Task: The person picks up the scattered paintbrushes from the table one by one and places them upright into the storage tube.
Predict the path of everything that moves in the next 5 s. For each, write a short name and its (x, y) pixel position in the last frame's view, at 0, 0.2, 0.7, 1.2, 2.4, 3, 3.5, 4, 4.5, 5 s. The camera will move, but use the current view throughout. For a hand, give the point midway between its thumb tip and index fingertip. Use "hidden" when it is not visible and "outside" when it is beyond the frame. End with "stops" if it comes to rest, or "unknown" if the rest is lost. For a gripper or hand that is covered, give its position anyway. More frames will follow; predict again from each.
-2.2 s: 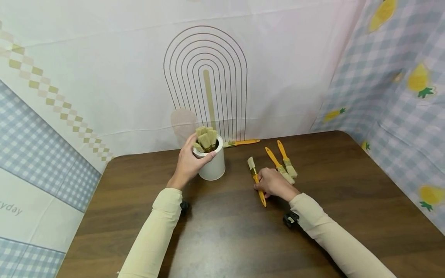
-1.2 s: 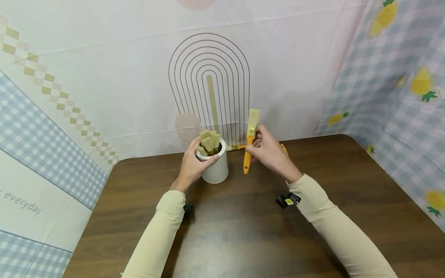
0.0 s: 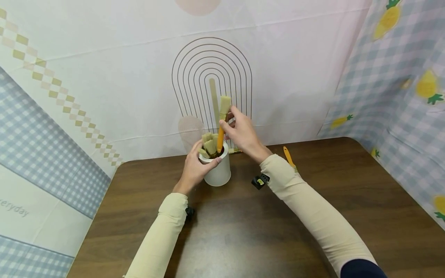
paintbrush with orange handle: (222, 126) (220, 134) (217, 147) (211, 148) hidden hidden hidden hidden hidden hidden
paintbrush with orange handle: (236, 151) (236, 151) (236, 151) (236, 151) (236, 151) (236, 151) (243, 146) (243, 152) (249, 168) (252, 171)
right hand: (222, 119) (220, 123) (212, 142) (213, 151) (252, 141) (279, 156) (257, 151) (252, 154) (256, 172) (256, 174)

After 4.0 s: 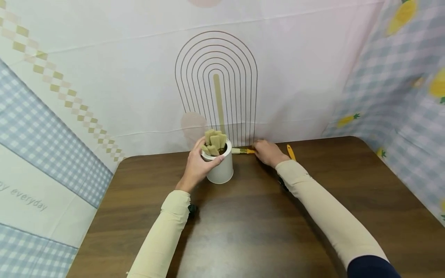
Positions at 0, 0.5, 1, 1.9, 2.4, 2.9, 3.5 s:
paintbrush with orange handle: (249, 151) (255, 168) (259, 171) (260, 171) (255, 142) (236, 115) (221, 123)
right hand: (256, 152) (259, 171) (260, 172) (257, 171) (251, 140) (235, 113) (220, 118)

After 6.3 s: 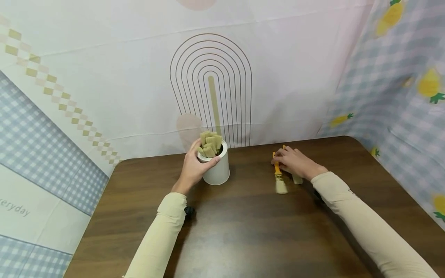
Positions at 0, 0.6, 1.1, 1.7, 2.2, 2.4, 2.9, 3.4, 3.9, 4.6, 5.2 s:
paintbrush with orange handle: (278, 172) (260, 171) (262, 175) (261, 176) (259, 173) (260, 167) (255, 150) (242, 133) (226, 115) (214, 136) (214, 143)
right hand: (276, 166) (270, 174) (268, 177) (266, 178) (262, 172) (262, 165) (262, 147) (252, 125) (236, 111) (219, 126) (217, 138)

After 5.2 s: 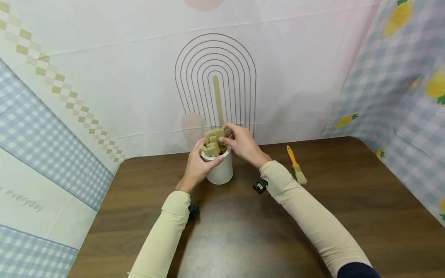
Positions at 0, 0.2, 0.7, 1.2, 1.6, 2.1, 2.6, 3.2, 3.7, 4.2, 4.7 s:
paintbrush with orange handle: (296, 164) (296, 164) (296, 164) (296, 165) (291, 166) (282, 169) (282, 174) (276, 176) (272, 161) (255, 131) (226, 127)
right hand: (221, 137) (222, 141) (244, 139) (290, 156) (291, 163) (284, 172) (282, 169) (274, 173) (271, 155) (256, 121) (230, 117)

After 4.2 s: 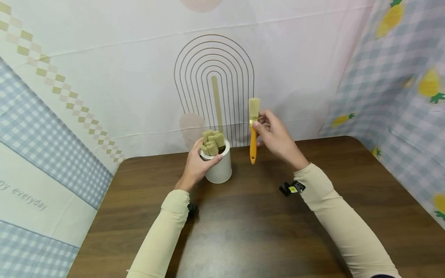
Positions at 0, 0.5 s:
paintbrush with orange handle: (254, 130) (227, 125)
right hand: (255, 121) (229, 117)

